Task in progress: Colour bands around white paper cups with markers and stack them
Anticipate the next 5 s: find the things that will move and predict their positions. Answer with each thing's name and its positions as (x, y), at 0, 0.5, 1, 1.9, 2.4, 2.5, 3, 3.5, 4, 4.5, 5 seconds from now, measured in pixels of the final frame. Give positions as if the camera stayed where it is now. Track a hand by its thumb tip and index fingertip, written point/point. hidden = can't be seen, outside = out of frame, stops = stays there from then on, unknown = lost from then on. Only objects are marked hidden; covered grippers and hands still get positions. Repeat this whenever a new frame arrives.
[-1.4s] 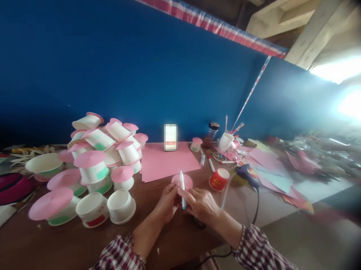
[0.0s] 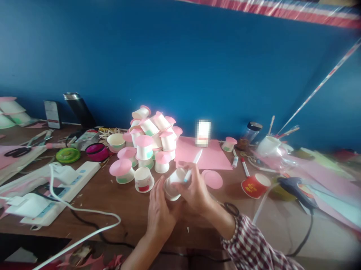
white marker with blue end: (193, 166) (208, 165) (219, 164) (242, 153) (234, 162) (242, 165) (236, 172) (238, 172) (235, 173) stops
white paper cup coloured with blue: (175, 182) (186, 178) (194, 179) (203, 162) (206, 163) (206, 162) (206, 164) (207, 165) stops
short stack of white paper cups: (171, 193) (174, 192) (167, 179) stops
left hand: (177, 199)/(164, 179) (182, 198)/(172, 180) (173, 191)/(155, 175) (201, 164)/(206, 163) (204, 161)/(210, 162) (203, 160)/(209, 162) (203, 160)/(210, 161) (203, 160)/(211, 162) (206, 161)/(214, 164) stops
right hand: (176, 184)/(182, 167) (188, 179)/(197, 167) (199, 179)/(207, 167) (223, 161)/(231, 148) (228, 165)/(225, 156) (241, 165)/(235, 156) (232, 167)/(229, 170) (227, 170)/(225, 170) (223, 170)/(221, 170) stops

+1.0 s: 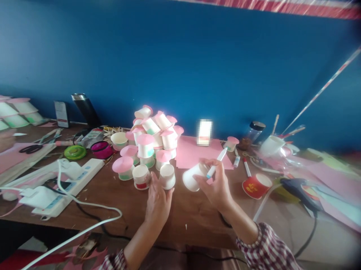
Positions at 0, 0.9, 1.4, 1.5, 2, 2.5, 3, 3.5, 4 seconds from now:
white marker with blue end: (217, 163) (240, 152) (234, 161) (241, 164) (236, 171) (237, 171) (234, 172) stops
white paper cup coloured with blue: (193, 178) (203, 161) (206, 162) (206, 161) (206, 163) (207, 164) stops
left hand: (173, 188)/(155, 173) (200, 162)/(205, 162) (204, 160)/(210, 161) (202, 159)/(209, 161) (203, 158)/(210, 160) (203, 159)/(212, 161) (205, 160)/(214, 163) stops
right hand: (197, 177)/(205, 165) (222, 160)/(230, 147) (227, 164)/(224, 155) (240, 164)/(234, 155) (231, 167)/(229, 169) (227, 169)/(224, 169) (222, 169)/(220, 169) stops

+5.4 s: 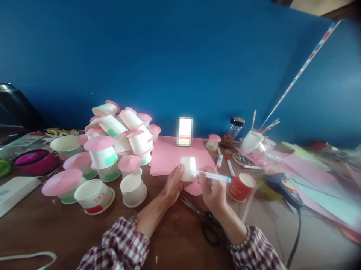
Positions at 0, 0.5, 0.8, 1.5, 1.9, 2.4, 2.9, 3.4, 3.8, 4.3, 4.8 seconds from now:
white marker with blue end: (214, 176) (215, 175) (217, 174) (218, 173) (218, 173) (213, 174) (217, 185) (209, 181) (210, 179) stops
right hand: (200, 174)/(199, 173) (202, 173)/(201, 172) (204, 172)/(203, 172) (207, 170)/(204, 172) (207, 171)/(204, 172) (203, 174)/(202, 178) (205, 179)/(202, 176) (199, 178)/(197, 176) stops

